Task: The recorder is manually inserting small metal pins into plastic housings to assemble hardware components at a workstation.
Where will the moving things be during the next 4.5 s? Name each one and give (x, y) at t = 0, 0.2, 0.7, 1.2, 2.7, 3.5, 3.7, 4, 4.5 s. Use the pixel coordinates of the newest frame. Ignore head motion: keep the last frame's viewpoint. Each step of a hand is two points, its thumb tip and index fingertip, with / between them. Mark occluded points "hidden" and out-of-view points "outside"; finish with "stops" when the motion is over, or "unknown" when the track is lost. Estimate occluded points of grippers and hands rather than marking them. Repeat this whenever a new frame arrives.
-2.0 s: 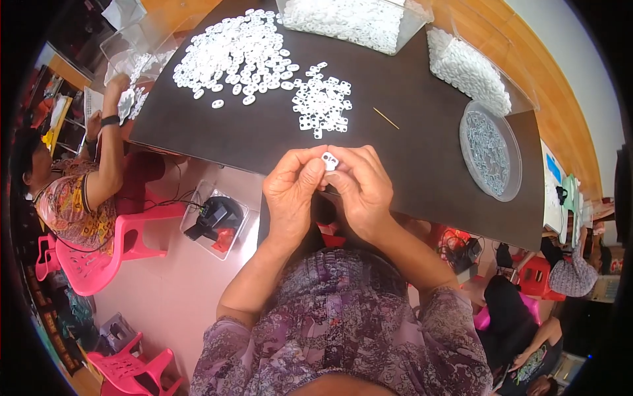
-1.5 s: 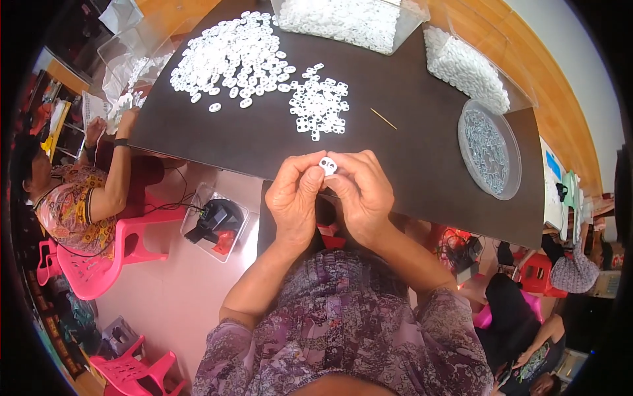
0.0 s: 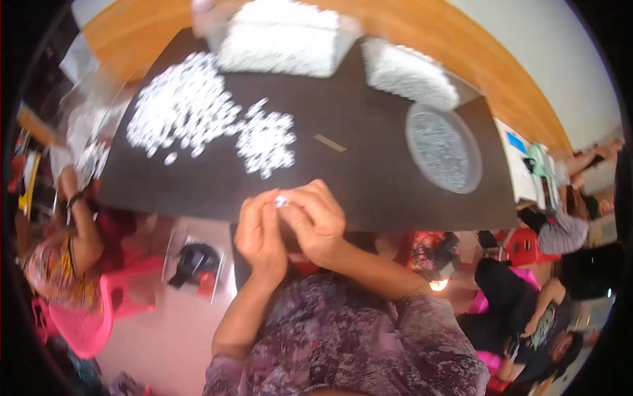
white two-hole plastic cord lock: (281, 201) (329, 171) hidden hidden hidden hidden hidden hidden hidden
white square plastic insert: hidden hidden hidden hidden (279, 185) (270, 194) (278, 195) (290, 198) (308, 201)
left hand: (270, 203)/(275, 193) (274, 207)/(265, 183) (233, 181)/(228, 168) (203, 151)/(198, 152) (242, 196)/(240, 187) (267, 194)/(268, 189) (273, 191)/(276, 186) (287, 193)/(290, 189) (303, 196)/(304, 192)
right hand: (290, 203)/(291, 193) (337, 175)/(339, 166) (394, 87)/(391, 78) (315, 142)/(310, 138) (289, 181)/(284, 178) (282, 195)/(281, 196) (344, 176)/(345, 173) (433, 152)/(432, 149) (426, 154)/(428, 156)

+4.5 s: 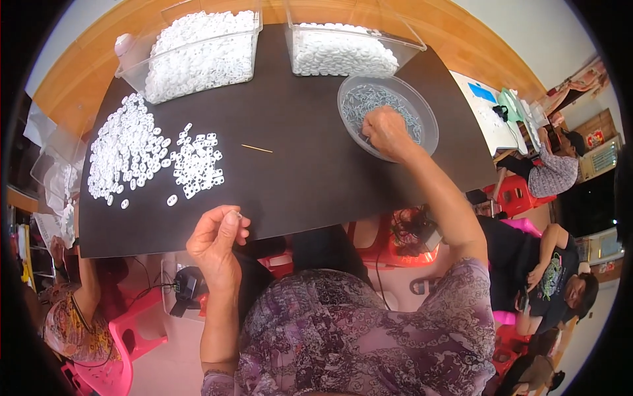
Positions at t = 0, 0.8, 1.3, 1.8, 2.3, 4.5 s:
white oval plastic housing: (172, 200) (172, 200) (172, 200) (172, 200) (172, 200) (190, 218)
white square plastic insert: (238, 215) (232, 212) (229, 217) (227, 219) (207, 218) hidden
small metal spring pin: hidden (245, 203) (236, 213) (223, 215) (210, 217) hidden
left hand: (231, 212)/(233, 207) (232, 213)/(235, 205) (228, 218)/(233, 211) (227, 222)/(225, 216) (205, 220)/(210, 214) unknown
right hand: (369, 128)/(372, 130) (254, 201)/(251, 195) (241, 210)/(239, 200) (232, 217)/(229, 206) (216, 210)/(213, 210) (193, 214)/(184, 210)

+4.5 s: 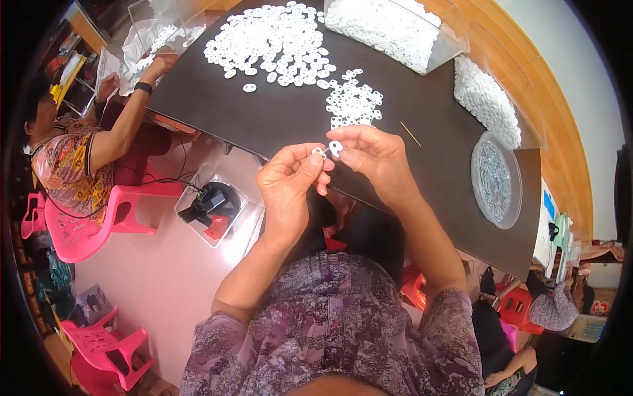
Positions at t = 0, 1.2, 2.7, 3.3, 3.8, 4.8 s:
white oval plastic housing: (335, 148) (360, 158) (352, 160) (347, 163) stops
right hand: (342, 149)/(333, 139) (366, 154)/(359, 149) (360, 159)/(355, 152) (359, 163)/(354, 156) (351, 176)/(350, 156) (346, 181)/(356, 160)

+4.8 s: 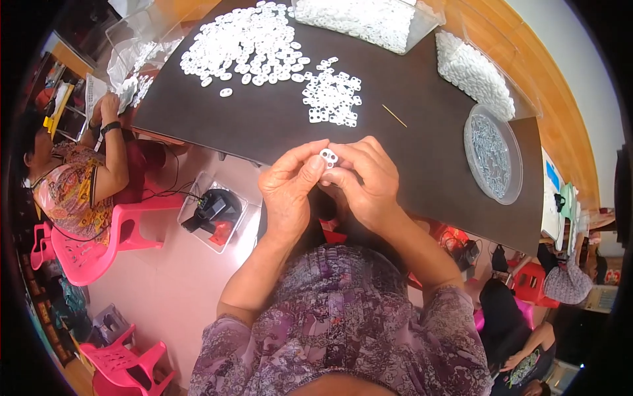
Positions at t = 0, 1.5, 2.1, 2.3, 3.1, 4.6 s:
white oval plastic housing: (328, 156) (321, 166) (320, 174) (316, 174) (380, 135) hidden
left hand: (321, 158)/(322, 146) (307, 166)/(314, 165) (303, 177)/(311, 168) (300, 174)/(310, 169) (323, 152)/(325, 137) (304, 131)/(303, 127)
right hand: (329, 171)/(335, 149) (321, 175)/(328, 156) (307, 183)/(324, 159) (305, 179)/(320, 161) (384, 140)/(388, 133) (499, 139)/(500, 135)

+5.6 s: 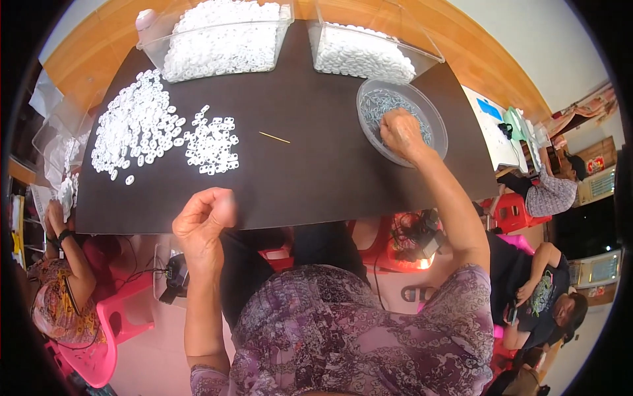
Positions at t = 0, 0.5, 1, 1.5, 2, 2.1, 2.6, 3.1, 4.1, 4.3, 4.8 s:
white square plastic insert: hidden hidden hidden (233, 195) (220, 201) (218, 202) (215, 204) (215, 207) (217, 209) (215, 208) (205, 204)
small metal spring pin: hidden hidden hidden (288, 165) (226, 197) (225, 199) (222, 202) (221, 203) hidden hidden (211, 203)
left hand: (228, 200)/(226, 193) (229, 194)/(230, 186) (226, 197)/(230, 196) (234, 196)/(234, 179) (222, 202)/(224, 193) (220, 203)/(222, 194) (211, 206)/(216, 200) (213, 210)/(215, 202) (216, 212)/(217, 206) (215, 212)/(216, 205) (204, 208)/(208, 202)
right hand: (386, 125)/(388, 127) (394, 124)/(395, 128) (396, 122)/(397, 121) (294, 167)/(293, 159) (232, 197)/(229, 193) (231, 199)/(229, 191) (227, 202)/(224, 192) (225, 202)/(223, 192) (225, 205)/(220, 196) (222, 204)/(218, 196) (216, 199)/(219, 200)

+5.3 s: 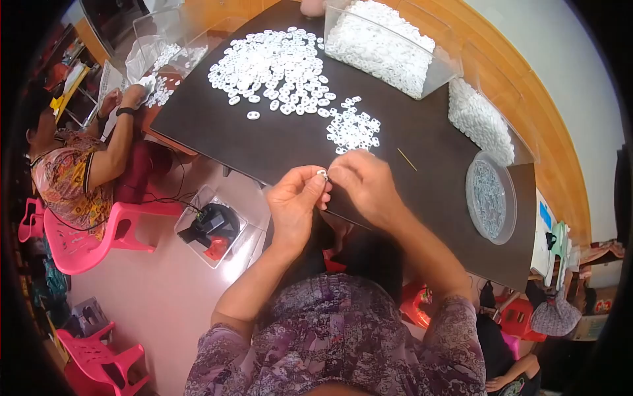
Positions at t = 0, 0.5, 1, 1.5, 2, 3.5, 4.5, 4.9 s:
white square plastic insert: (322, 174) (302, 164) (314, 166) (334, 176) (349, 182) (348, 204) stops
small metal spring pin: (327, 173) (308, 163) (320, 166) (338, 176) (355, 183) (354, 205) hidden hidden
white oval plastic housing: hidden hidden (338, 152) (342, 170) (366, 181) (362, 197) (355, 201) (349, 199)
left hand: (322, 176)/(327, 173) (297, 163)/(302, 162) (307, 164)/(313, 166) (326, 173)/(333, 174) (342, 179)/(348, 181) (349, 206)/(350, 199) (352, 209)/(354, 192) (343, 205)/(346, 190)
right hand: (341, 167)/(341, 169) (325, 114)/(328, 112) (341, 148)/(334, 147) (348, 169)/(343, 158) (371, 183)/(371, 172) (368, 203)/(367, 191) (360, 210)/(362, 199) (356, 208)/(355, 195)

